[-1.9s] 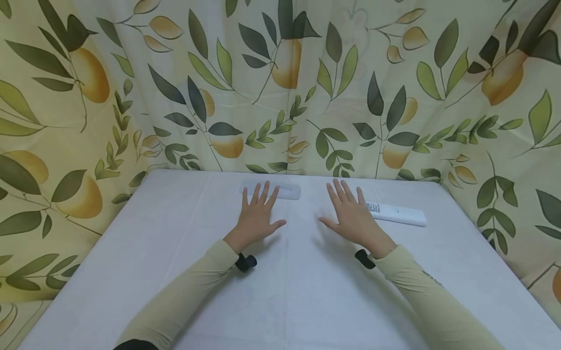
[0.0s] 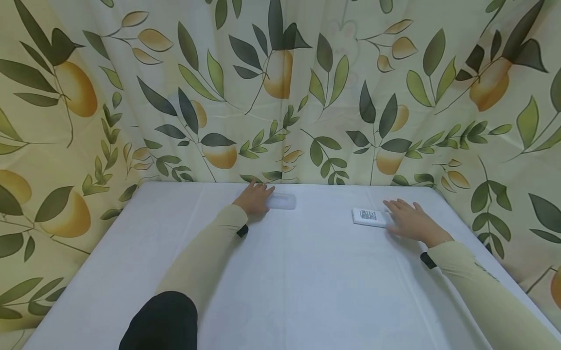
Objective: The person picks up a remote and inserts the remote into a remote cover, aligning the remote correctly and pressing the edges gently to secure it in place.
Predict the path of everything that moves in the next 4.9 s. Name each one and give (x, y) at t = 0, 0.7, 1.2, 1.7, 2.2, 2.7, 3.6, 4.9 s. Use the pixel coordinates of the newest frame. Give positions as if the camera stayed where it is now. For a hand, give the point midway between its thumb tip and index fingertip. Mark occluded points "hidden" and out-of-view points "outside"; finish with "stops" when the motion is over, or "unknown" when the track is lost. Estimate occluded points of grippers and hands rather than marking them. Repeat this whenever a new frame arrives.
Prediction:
white remote control: (388, 220) (388, 220) (387, 220) (388, 220) (382, 213) (360, 211) (323, 223) (319, 229)
translucent remote cover: (267, 200) (267, 201) (268, 201) (273, 209) (275, 216) (281, 226) (280, 230) (278, 232)
left hand: (281, 197) (280, 198) (281, 201) (285, 207) (286, 213) (290, 223) (292, 228) (292, 230)
right hand: (394, 215) (393, 220) (395, 220) (395, 221) (392, 216) (368, 213) (332, 223) (328, 230)

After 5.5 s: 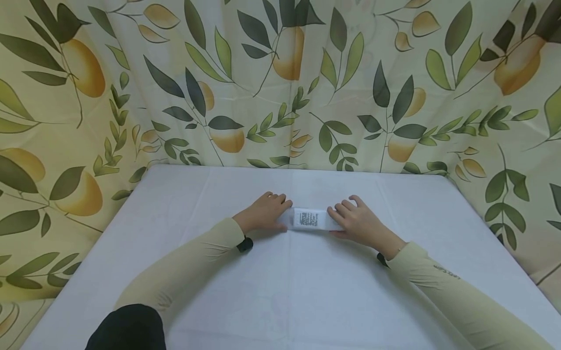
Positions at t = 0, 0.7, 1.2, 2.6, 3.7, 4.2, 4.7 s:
white remote control: (330, 220) (329, 220) (329, 220) (329, 216) (322, 220) (324, 213) (326, 201)
translucent remote cover: (285, 220) (287, 219) (287, 219) (287, 219) (286, 217) (286, 208) (288, 194)
left hand: (298, 217) (303, 209) (303, 210) (305, 207) (305, 208) (304, 203) (306, 193)
right hand: (339, 221) (338, 221) (339, 222) (339, 219) (332, 221) (333, 215) (338, 201)

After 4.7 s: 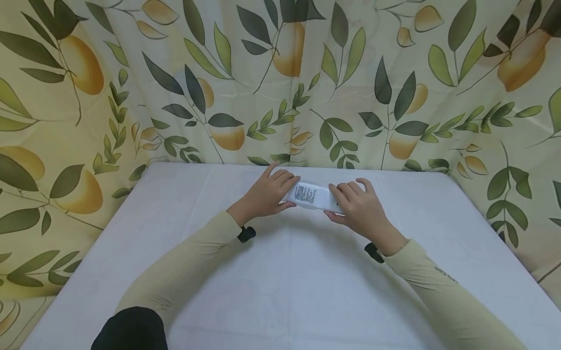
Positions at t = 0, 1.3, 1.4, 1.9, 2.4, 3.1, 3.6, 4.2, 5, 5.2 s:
white remote control: (327, 199) (323, 194) (323, 194) (319, 196) (315, 201) (319, 188) (317, 168) (315, 163) (314, 182) (314, 185)
translucent remote cover: (288, 193) (288, 190) (287, 190) (281, 190) (278, 195) (279, 175) (284, 143) (282, 134) (274, 175) (275, 179)
left hand: (307, 191) (315, 192) (314, 191) (306, 180) (304, 183) (310, 171) stops
right hand: (338, 199) (335, 195) (335, 196) (346, 197) (340, 200) (342, 192) (340, 177) (337, 172) (340, 185) (338, 185)

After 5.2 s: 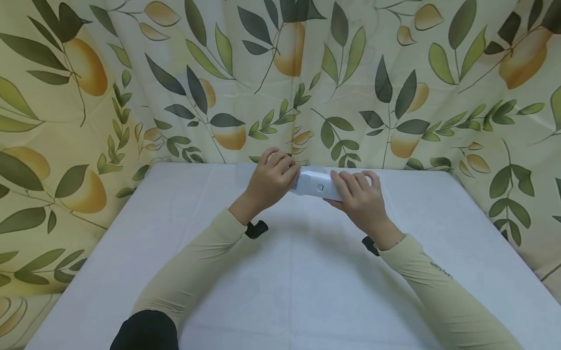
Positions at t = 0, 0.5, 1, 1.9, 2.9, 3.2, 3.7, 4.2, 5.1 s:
white remote control: (315, 184) (312, 188) (316, 169) (312, 151) (309, 176) (307, 182) (306, 187) (314, 160) (307, 149)
translucent remote cover: (276, 178) (277, 184) (281, 160) (281, 127) (278, 169) (279, 175) (280, 183) (291, 149) (287, 131)
right hand: (339, 184) (335, 187) (341, 172) (335, 163) (335, 178) (333, 183) (329, 187) (339, 167) (332, 163)

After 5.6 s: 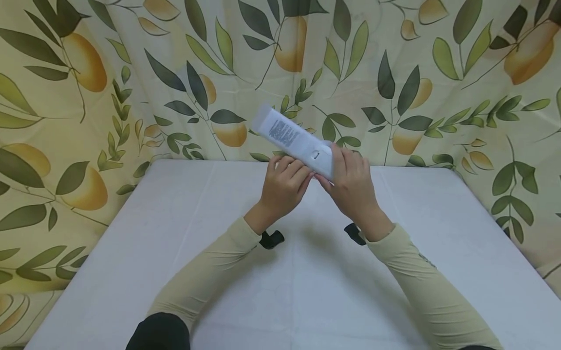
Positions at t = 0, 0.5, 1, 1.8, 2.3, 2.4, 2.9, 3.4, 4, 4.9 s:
white remote control: (307, 150) (304, 149) (297, 157) (295, 180) (292, 188) (292, 188) (291, 182) (301, 141) (299, 139) (302, 148)
translucent remote cover: (292, 140) (292, 140) (289, 152) (288, 178) (288, 187) (288, 187) (287, 181) (297, 140) (296, 137) (299, 147)
left hand: (321, 172) (314, 171) (316, 180) (313, 168) (318, 175) (320, 176) (318, 169) (314, 169) (313, 164) (313, 173)
right hand: (333, 162) (335, 167) (331, 169) (332, 181) (333, 191) (334, 192) (330, 186) (340, 160) (335, 164) (338, 170)

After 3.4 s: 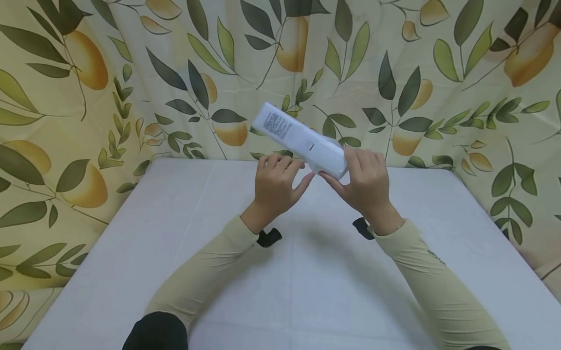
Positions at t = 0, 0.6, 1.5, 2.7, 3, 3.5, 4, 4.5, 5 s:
white remote control: (302, 141) (300, 138) (303, 148) (296, 175) (296, 168) (290, 167) (291, 176) stops
translucent remote cover: (298, 140) (297, 136) (300, 147) (295, 175) (294, 168) (289, 167) (290, 176) stops
right hand: (340, 160) (335, 164) (339, 170) (336, 183) (337, 174) (335, 194) (330, 195) stops

